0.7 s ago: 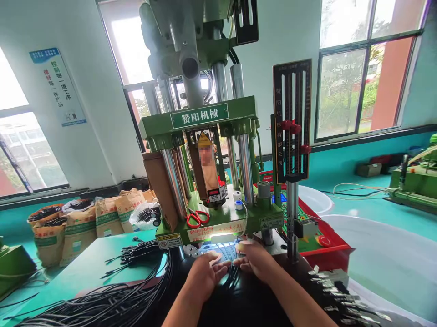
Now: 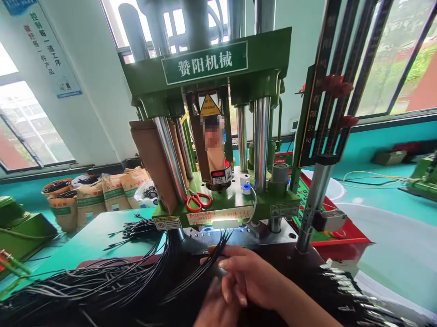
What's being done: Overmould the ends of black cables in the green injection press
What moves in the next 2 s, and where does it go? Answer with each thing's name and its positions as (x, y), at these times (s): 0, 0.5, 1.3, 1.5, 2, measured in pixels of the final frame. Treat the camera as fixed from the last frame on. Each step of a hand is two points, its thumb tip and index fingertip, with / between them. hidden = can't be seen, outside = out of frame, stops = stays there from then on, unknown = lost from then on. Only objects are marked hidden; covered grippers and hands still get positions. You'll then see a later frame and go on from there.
large bundle of black cables with white connectors: (300, 291) (239, 295) (232, 298) stops
left hand: (234, 306)/(236, 289) (210, 305)/(211, 282) (213, 289)/(214, 288) (211, 286)/(214, 287) (214, 294)/(213, 297)
right hand: (221, 267)/(205, 256) (251, 284)/(248, 277) (241, 282)/(239, 275) (241, 285)/(240, 277) (240, 290)/(241, 283)

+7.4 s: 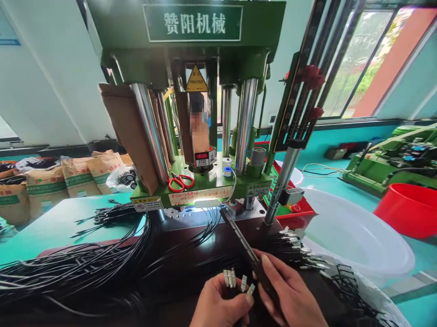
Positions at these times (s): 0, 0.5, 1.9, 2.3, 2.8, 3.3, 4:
slotted metal fixture bar: (250, 255) (243, 259) (246, 266) (245, 269) (255, 270) (250, 269) (248, 275)
small bunch of black cables with white connectors: (236, 289) (237, 288) (238, 291) (239, 292) (236, 293) (241, 293) (242, 296)
left hand: (258, 293)/(246, 290) (259, 291)/(251, 296) (256, 293)/(248, 297) (258, 293)/(250, 299) (240, 278)/(234, 270) (251, 282)/(244, 296) (251, 284)/(245, 302)
right hand: (263, 260)/(249, 253) (255, 261)/(242, 256) (258, 270)/(244, 265) (256, 273)/(243, 267) (266, 269)/(253, 262) (261, 272)/(247, 267) (258, 279)/(244, 272)

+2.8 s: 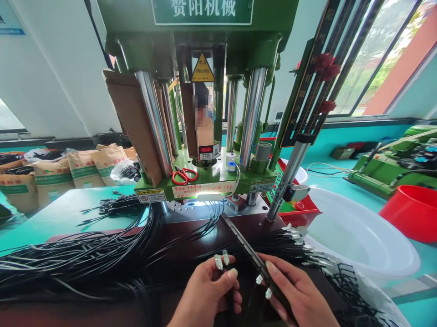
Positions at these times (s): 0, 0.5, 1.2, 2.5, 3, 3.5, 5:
slotted metal fixture bar: (255, 263) (250, 262) (248, 267) (248, 273) (251, 269) (249, 274) (250, 278)
small bunch of black cables with white connectors: (236, 283) (241, 284) (241, 287) (245, 294) (246, 294) (243, 295) (241, 302)
left hand: (240, 269)/(234, 262) (250, 274)/(243, 287) (250, 276)/(244, 292) (240, 272)/(238, 286) (222, 262)/(221, 266) (233, 269)/(228, 278) (213, 264)/(213, 277)
right hand: (266, 261)/(253, 255) (261, 264)/(247, 259) (258, 271)/(244, 264) (262, 274)/(246, 272) (263, 271)/(249, 267) (261, 274)/(248, 273) (262, 276)/(248, 273)

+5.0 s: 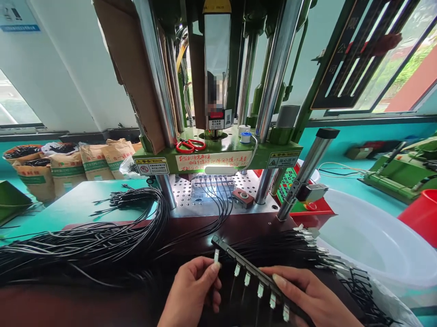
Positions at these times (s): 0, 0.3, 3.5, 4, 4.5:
slotted metal fixture bar: (213, 184) (213, 184) hidden (207, 197) (206, 213)
small bunch of black cables: (214, 226) (214, 226) (221, 221) (174, 212) (140, 205)
left hand: (222, 261)/(221, 272) (228, 269)/(224, 287) (231, 229)/(236, 232) unknown

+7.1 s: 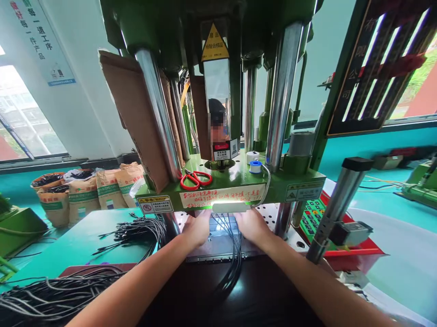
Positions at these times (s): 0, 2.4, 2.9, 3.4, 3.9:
small bunch of black cables with white connectors: (234, 263) (231, 274) (233, 266) stops
left hand: (216, 220)/(215, 212) (217, 226)/(224, 216) (219, 228)/(227, 217) (218, 232)/(227, 216) (217, 233)/(228, 215)
right hand: (234, 212)/(231, 215) (224, 216)/(223, 216) (227, 219)/(228, 214) (235, 216)/(234, 215) (238, 217)/(233, 215)

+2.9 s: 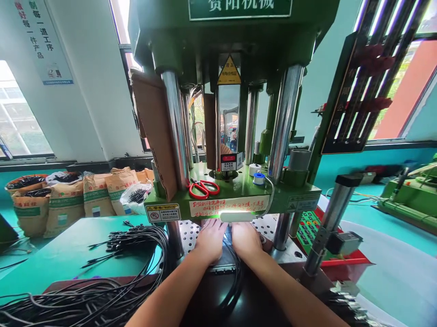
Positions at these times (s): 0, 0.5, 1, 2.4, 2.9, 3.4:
small bunch of black cables with white connectors: (236, 277) (237, 276) (237, 274) (236, 270) (235, 271) (237, 267)
left hand: (222, 237)/(229, 226) (220, 241)/(229, 225) (219, 242)/(230, 223) (238, 217)/(235, 213) unknown
right hand: (229, 227)/(229, 222) (236, 225)/(236, 224) stops

